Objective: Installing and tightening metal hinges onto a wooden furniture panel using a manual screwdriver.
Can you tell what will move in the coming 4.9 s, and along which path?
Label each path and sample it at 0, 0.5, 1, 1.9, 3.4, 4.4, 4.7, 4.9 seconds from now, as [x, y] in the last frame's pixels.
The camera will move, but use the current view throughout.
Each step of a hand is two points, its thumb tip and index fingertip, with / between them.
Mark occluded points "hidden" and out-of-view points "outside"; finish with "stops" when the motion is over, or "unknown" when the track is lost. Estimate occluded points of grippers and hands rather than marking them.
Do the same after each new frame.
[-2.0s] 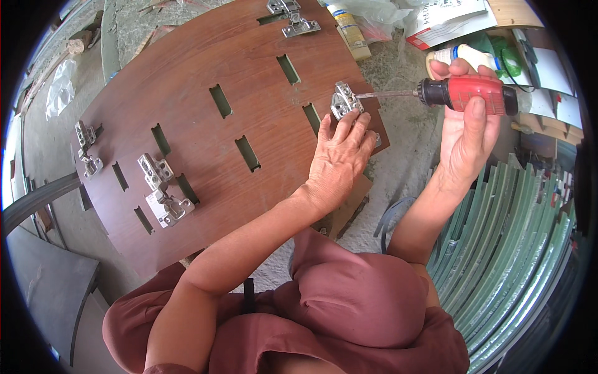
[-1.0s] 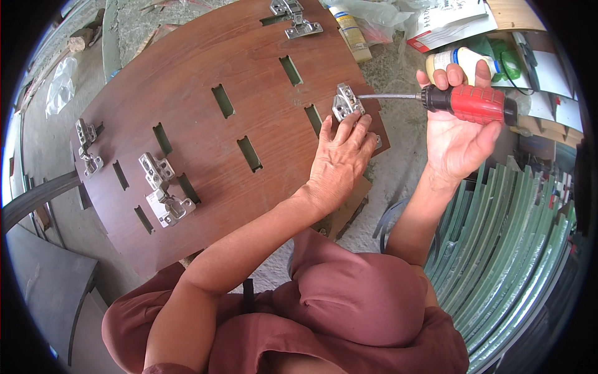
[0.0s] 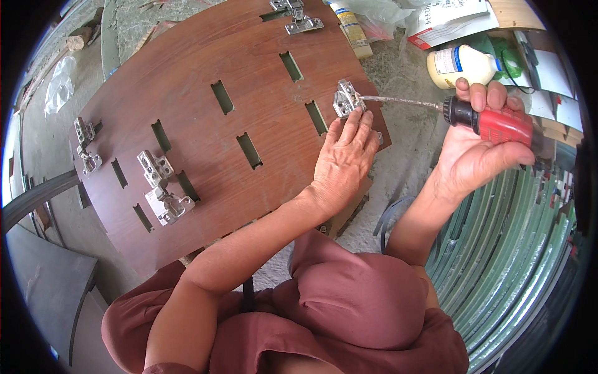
red and black screwdriver: [477, 119] [439, 102] [440, 97] [442, 82] [443, 86] [463, 96] [453, 92] [442, 89]
right hand: [528, 186]/[509, 100] [507, 145]/[459, 64] [507, 138]/[477, 48] [470, 88]/[472, 52] [475, 93]/[481, 52] [475, 86]/[484, 66] [463, 83]/[472, 60] [449, 74]/[460, 61]

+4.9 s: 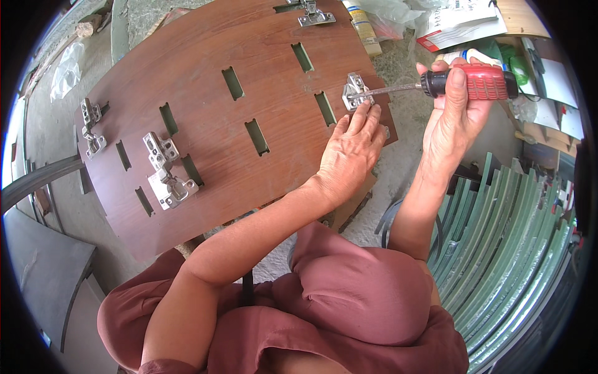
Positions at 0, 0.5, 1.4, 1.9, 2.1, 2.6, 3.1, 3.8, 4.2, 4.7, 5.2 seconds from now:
red and black screwdriver: [450, 83] [459, 94] [449, 76] [447, 70] [443, 73] [450, 68] [441, 59] [448, 68] [447, 66] [449, 68] [429, 53]
right hand: [457, 69]/[468, 58] [485, 104]/[478, 60] [497, 113]/[465, 42] [494, 97]/[468, 36] [493, 106]/[467, 33] [498, 109]/[467, 44] [484, 76]/[458, 30] [488, 89]/[471, 36] [485, 80]/[469, 33] [476, 73]/[463, 31] [449, 64]/[435, 26]

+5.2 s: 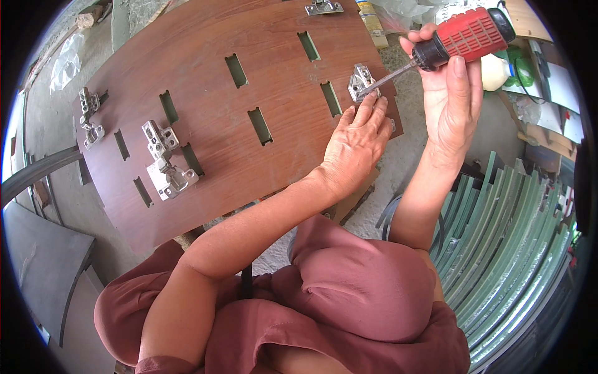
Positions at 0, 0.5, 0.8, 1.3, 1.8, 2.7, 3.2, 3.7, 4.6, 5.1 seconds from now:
red and black screwdriver: [442, 47] [449, 58] [445, 51] [455, 59] [460, 62] [462, 75] [448, 62] [449, 72] [459, 78] [455, 77]
right hand: [462, 60]/[448, 21] [463, 66]/[449, 26] [470, 67]/[447, 24] [477, 75]/[459, 29] [499, 89]/[471, 31] [499, 96]/[479, 33] [487, 93]/[459, 28] [471, 91]/[464, 31] [473, 75]/[460, 39] [482, 86]/[463, 23]

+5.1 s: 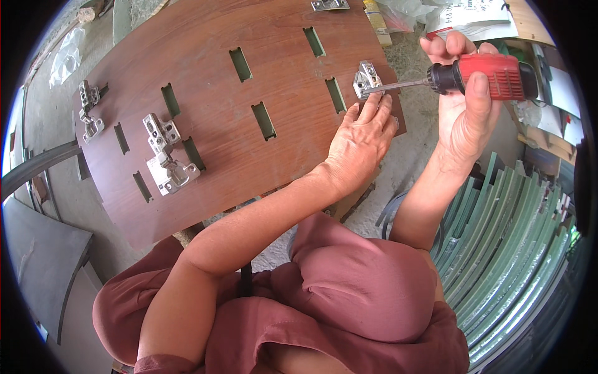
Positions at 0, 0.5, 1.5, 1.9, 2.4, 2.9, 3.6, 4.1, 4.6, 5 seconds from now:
red and black screwdriver: [462, 77] [462, 75] [457, 65] [454, 74] [465, 84] [464, 84] [470, 92] [468, 90] [466, 88] [507, 107]
right hand: [489, 87]/[470, 25] [495, 89]/[470, 26] [506, 91]/[468, 26] [497, 99]/[474, 27] [492, 96]/[478, 45] [498, 95]/[486, 34] [508, 104]/[492, 47] [499, 97]/[490, 49] [493, 91]/[489, 44] [542, 119]/[539, 84]

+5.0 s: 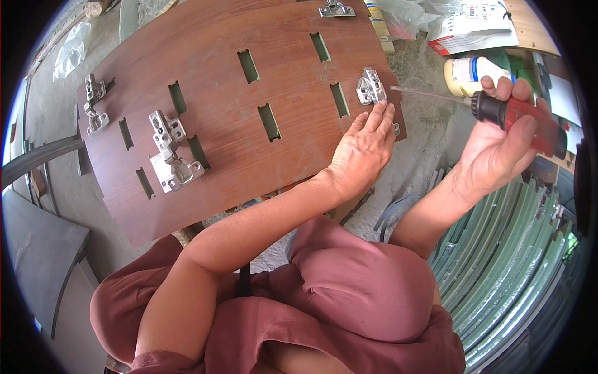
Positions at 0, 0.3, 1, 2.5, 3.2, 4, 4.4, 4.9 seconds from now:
red and black screwdriver: [501, 113] [474, 98] [473, 90] [482, 104] stops
right hand: [534, 124]/[532, 92] [500, 96]/[502, 76] [514, 108]/[510, 69] [466, 98]/[494, 67] [500, 124]/[509, 76] [504, 122]/[514, 84] [512, 131]/[520, 82] [514, 115]/[521, 88]

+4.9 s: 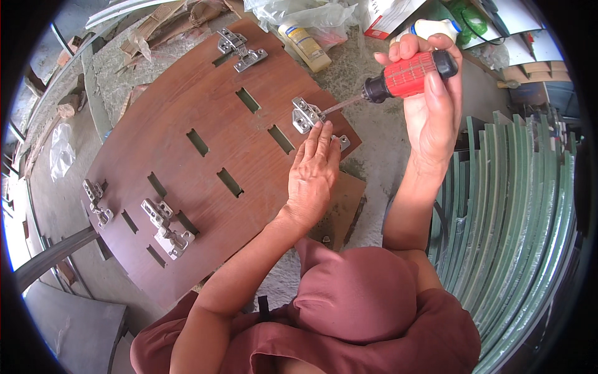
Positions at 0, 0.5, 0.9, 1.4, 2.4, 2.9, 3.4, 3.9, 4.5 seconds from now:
red and black screwdriver: [390, 82] [386, 85] [387, 86] [382, 94] [355, 99] [358, 86] [356, 91] [345, 97] [345, 98]
right hand: [426, 71]/[429, 34] [407, 80]/[420, 39] [403, 75]/[408, 36] [387, 95]/[407, 49] [431, 111]/[356, 36] [441, 99]/[373, 29] [451, 103]/[378, 28] [390, 127]/[357, 30] [421, 110]/[362, 28]

